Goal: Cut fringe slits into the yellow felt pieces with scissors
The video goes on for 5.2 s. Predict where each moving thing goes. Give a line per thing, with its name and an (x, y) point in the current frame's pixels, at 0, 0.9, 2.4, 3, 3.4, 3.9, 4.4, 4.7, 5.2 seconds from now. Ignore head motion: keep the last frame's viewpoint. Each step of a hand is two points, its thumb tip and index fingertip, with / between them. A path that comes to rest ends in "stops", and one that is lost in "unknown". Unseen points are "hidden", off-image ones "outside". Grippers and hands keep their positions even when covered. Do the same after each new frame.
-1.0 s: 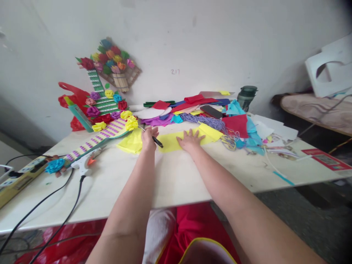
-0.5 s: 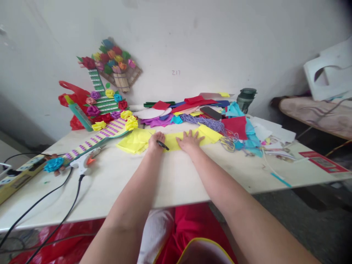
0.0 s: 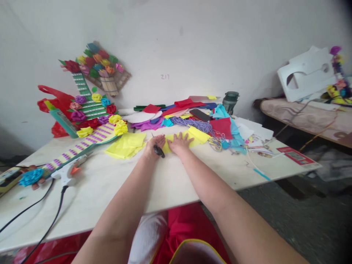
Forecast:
black-handled scissors: (157, 147) (155, 147) (151, 148) (152, 145) (155, 144) (165, 138) (170, 138) (170, 139) (174, 140)
small yellow felt piece: (127, 144) (127, 144) (127, 144) (127, 144) (127, 144) (127, 144) (127, 144) (128, 144) (153, 137)
left hand: (160, 137)/(159, 134) (159, 137)/(159, 135) (153, 139)/(153, 135) (143, 129)/(149, 129) (149, 127)/(157, 129) (133, 147)/(134, 142) (138, 148)/(136, 145) (135, 141)/(135, 140) (142, 130)/(140, 129)
right hand: (168, 139)/(175, 134) (201, 132)/(199, 131) (172, 141)/(174, 134) (156, 144)/(151, 142) (158, 149)/(151, 142) (164, 135)/(159, 136) (164, 136)/(162, 138) (165, 138)/(163, 137) (169, 136)/(166, 134)

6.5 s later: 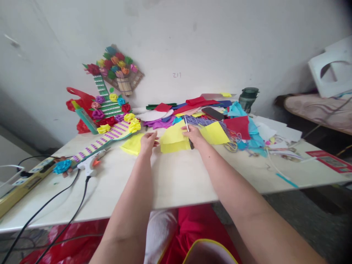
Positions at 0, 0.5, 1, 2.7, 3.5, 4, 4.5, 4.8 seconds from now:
black-handled scissors: (189, 134) (192, 133) (193, 134) (185, 140) stops
small yellow felt piece: (173, 133) (176, 131) (177, 131) (170, 139) stops
left hand: (158, 133)/(157, 135) (163, 141)/(160, 146) (162, 142)/(160, 137) unknown
right hand: (184, 134)/(182, 129) (186, 132)/(185, 127) (187, 131)/(186, 126) (179, 141)/(176, 137) stops

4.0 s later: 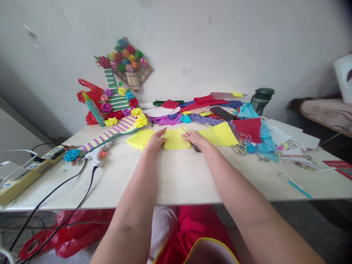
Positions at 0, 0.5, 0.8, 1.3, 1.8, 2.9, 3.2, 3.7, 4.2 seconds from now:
right hand: (185, 140)/(182, 136) (185, 140)/(182, 136) (184, 140)/(181, 136) (185, 140)/(182, 136) (185, 140)/(182, 135) (185, 140)/(183, 136) (186, 139)/(185, 137) (190, 138)/(190, 137) (191, 136)/(189, 133)

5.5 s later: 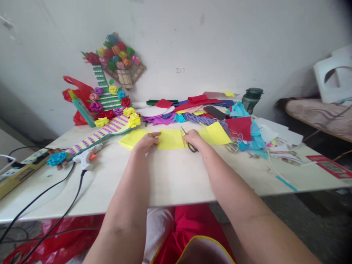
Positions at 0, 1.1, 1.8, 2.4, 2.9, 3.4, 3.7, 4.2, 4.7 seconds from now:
black-handled scissors: (189, 142) (189, 142) (190, 139) (178, 142) (178, 144) (178, 144) (177, 144) (180, 144) (187, 142)
left hand: (159, 143)/(162, 134) (160, 143)/(163, 135) (160, 143)/(164, 135) (162, 142)/(163, 134) (161, 139)/(158, 131) stops
right hand: (184, 139)/(185, 141) (185, 143)/(185, 142) (182, 134)/(180, 132) (172, 141)/(168, 133) (171, 140)/(167, 132) (171, 140)/(168, 133) (171, 141)/(167, 132) (174, 141)/(169, 132) (181, 138)/(178, 130)

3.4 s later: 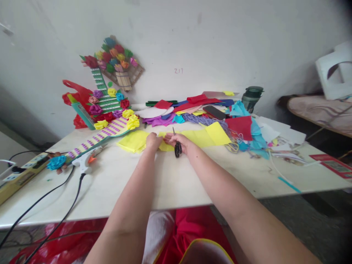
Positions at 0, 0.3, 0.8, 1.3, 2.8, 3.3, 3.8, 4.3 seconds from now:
black-handled scissors: (177, 145) (177, 145) (179, 145) (186, 143) stops
small yellow felt piece: (168, 143) (168, 143) (168, 143) (168, 143) (172, 141) (172, 138) (177, 139) (174, 141)
left hand: (161, 137)/(156, 135) (161, 136)/(159, 138) (160, 138)/(158, 138) (160, 138)/(158, 138) (166, 137)/(160, 142) (165, 134)/(160, 137) (173, 133)/(171, 135) (171, 132)/(165, 134)
right hand: (170, 142)/(167, 134) (170, 142)/(166, 133) (173, 142)/(168, 133) (180, 139)/(177, 131) (180, 139)/(178, 130) stops

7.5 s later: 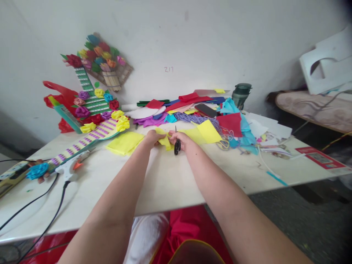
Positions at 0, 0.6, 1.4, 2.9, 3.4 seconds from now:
right hand: (172, 139)/(169, 131) (171, 139)/(169, 131) (170, 141)/(167, 133) (175, 134)/(175, 128) (173, 140)/(171, 133)

